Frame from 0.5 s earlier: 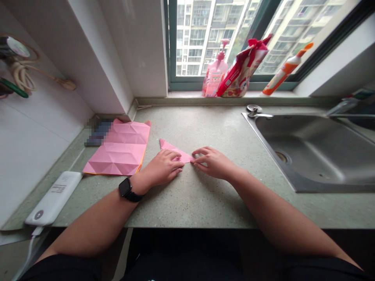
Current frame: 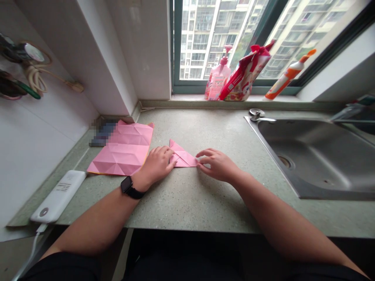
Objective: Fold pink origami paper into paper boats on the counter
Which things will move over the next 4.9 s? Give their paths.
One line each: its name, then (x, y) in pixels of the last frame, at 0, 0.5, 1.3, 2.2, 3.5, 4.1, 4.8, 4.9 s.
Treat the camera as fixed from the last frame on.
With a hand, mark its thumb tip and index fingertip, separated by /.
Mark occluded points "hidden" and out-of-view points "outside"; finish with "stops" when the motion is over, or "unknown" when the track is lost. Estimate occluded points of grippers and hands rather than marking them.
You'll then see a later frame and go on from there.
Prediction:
small folded pink origami paper: (180, 157) (187, 163) (190, 156) (182, 146) (187, 155) (188, 163) stops
left hand: (175, 161)/(174, 156) (182, 170)/(184, 163) (182, 166)/(182, 146) (181, 156)/(180, 153) (183, 165)/(190, 165) (189, 177)/(189, 177) (187, 178)/(191, 153) (188, 176)/(190, 153)
right hand: (198, 165)/(196, 168) (197, 163)/(192, 161) (197, 156)/(198, 159) (197, 159)/(198, 139) (203, 158)/(189, 157) (192, 166)/(188, 157) (191, 167)/(188, 153) (191, 168)/(188, 153)

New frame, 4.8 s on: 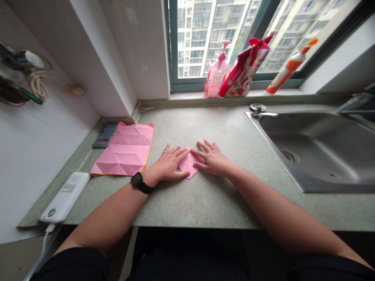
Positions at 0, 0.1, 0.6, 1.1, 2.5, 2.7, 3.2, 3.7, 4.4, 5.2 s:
left hand: (189, 176)/(192, 151) (189, 174)/(191, 151) (190, 171)/(190, 151) (192, 170)/(192, 151) (186, 172)/(189, 172) (186, 173)/(189, 175) (186, 173)/(189, 174) (187, 173)/(190, 175) (187, 173)/(191, 177) (186, 176)/(193, 180)
right hand: (193, 165)/(189, 151) (193, 166)/(189, 151) (190, 166)/(187, 150) (192, 165)/(190, 149) (196, 165)/(192, 157) (196, 164)/(192, 157) (195, 171)/(194, 173) (194, 171)/(191, 170) (195, 171)/(192, 174) (196, 171)/(192, 175)

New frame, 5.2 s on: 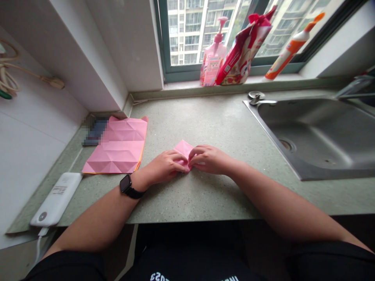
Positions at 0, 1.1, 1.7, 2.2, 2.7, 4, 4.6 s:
small folded pink origami paper: (186, 155) (185, 154) (184, 155) (186, 154) (186, 157) (187, 166) (188, 164)
left hand: (183, 171)/(190, 174) (174, 171)/(190, 174) (179, 173)/(189, 169) (183, 168)/(186, 168) (181, 161)/(182, 161) (180, 156)/(177, 154) (182, 160)/(186, 158)
right hand: (193, 165)/(189, 169) (193, 166)/(188, 170) (193, 166)/(189, 170) (194, 167)/(190, 166) (193, 158)/(190, 160) (188, 154)/(186, 153) (188, 154)/(186, 154)

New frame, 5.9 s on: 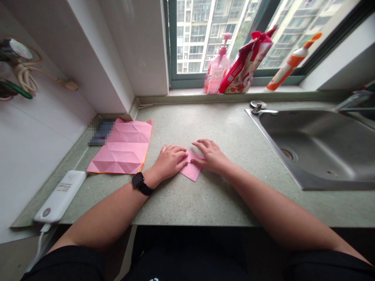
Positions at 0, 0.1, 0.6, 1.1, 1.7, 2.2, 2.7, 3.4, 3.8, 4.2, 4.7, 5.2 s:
small folded pink origami paper: (191, 165) (191, 165) (192, 164) (191, 166) (190, 164) (188, 164) (187, 164) (190, 163) (190, 164) (187, 164) (189, 155) (190, 153)
left hand: (188, 162)/(188, 158) (188, 162)/(188, 158) (187, 163)/(188, 158) (189, 160)/(188, 158) (187, 162)/(186, 149) (178, 165)/(178, 146) (172, 163)/(174, 145) (182, 168)/(185, 167) (182, 166)/(184, 167) (181, 159)/(184, 150) (181, 154)/(181, 156) (182, 156)/(184, 144)
right hand: (192, 159)/(190, 146) (194, 159)/(193, 144) (205, 157)/(204, 140) (193, 161)/(187, 163) (192, 162)/(186, 163) (191, 163)/(186, 163) (190, 162)/(186, 163) (193, 162)/(186, 160) (197, 156)/(194, 155) (196, 156)/(194, 158) (195, 157)/(192, 144) (198, 158)/(189, 148)

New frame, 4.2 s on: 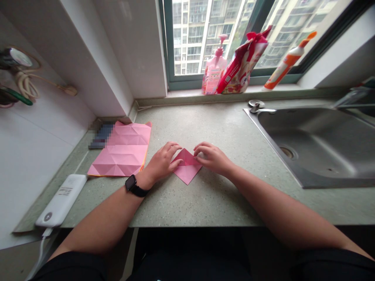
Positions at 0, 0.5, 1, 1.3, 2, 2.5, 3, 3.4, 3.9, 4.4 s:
small folded pink origami paper: (187, 165) (189, 156) (189, 155) (190, 148) (192, 153) (189, 155) (188, 160) (188, 160) (188, 158) (188, 161)
left hand: (181, 160)/(183, 151) (181, 156)/(180, 157) (181, 157)/(182, 145) (174, 152)/(175, 154) (184, 157)/(179, 156) (175, 154)/(180, 155) (178, 166)/(183, 160) (180, 168)/(183, 163) (183, 165)/(186, 166) (182, 163)/(183, 165)
right hand: (195, 157)/(194, 159) (194, 158)/(191, 144) (197, 158)/(188, 149) (196, 159)/(199, 132) (196, 157)/(193, 157) (199, 152)/(191, 149) (199, 163)/(189, 156) (200, 165)/(190, 159) (194, 165)/(192, 162) (194, 159)/(198, 164)

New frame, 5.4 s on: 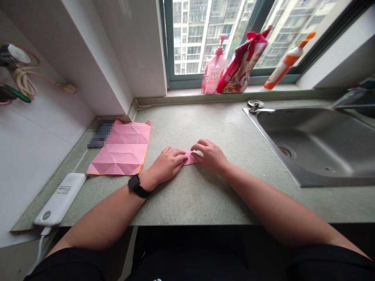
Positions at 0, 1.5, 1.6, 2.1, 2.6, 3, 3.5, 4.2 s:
left hand: (184, 163)/(188, 162) (180, 163)/(192, 163) (180, 163)/(193, 163) (185, 167)/(195, 161) (184, 167)/(185, 167) (176, 168)/(174, 169) (182, 163)/(183, 159) (182, 160)/(182, 159)
right hand: (192, 153)/(191, 153) (197, 156)/(195, 146) (199, 156)/(196, 146) (197, 155)/(192, 153) (192, 159)/(189, 161) (192, 158)/(189, 160) (193, 160)/(189, 161) (196, 160)/(191, 154)

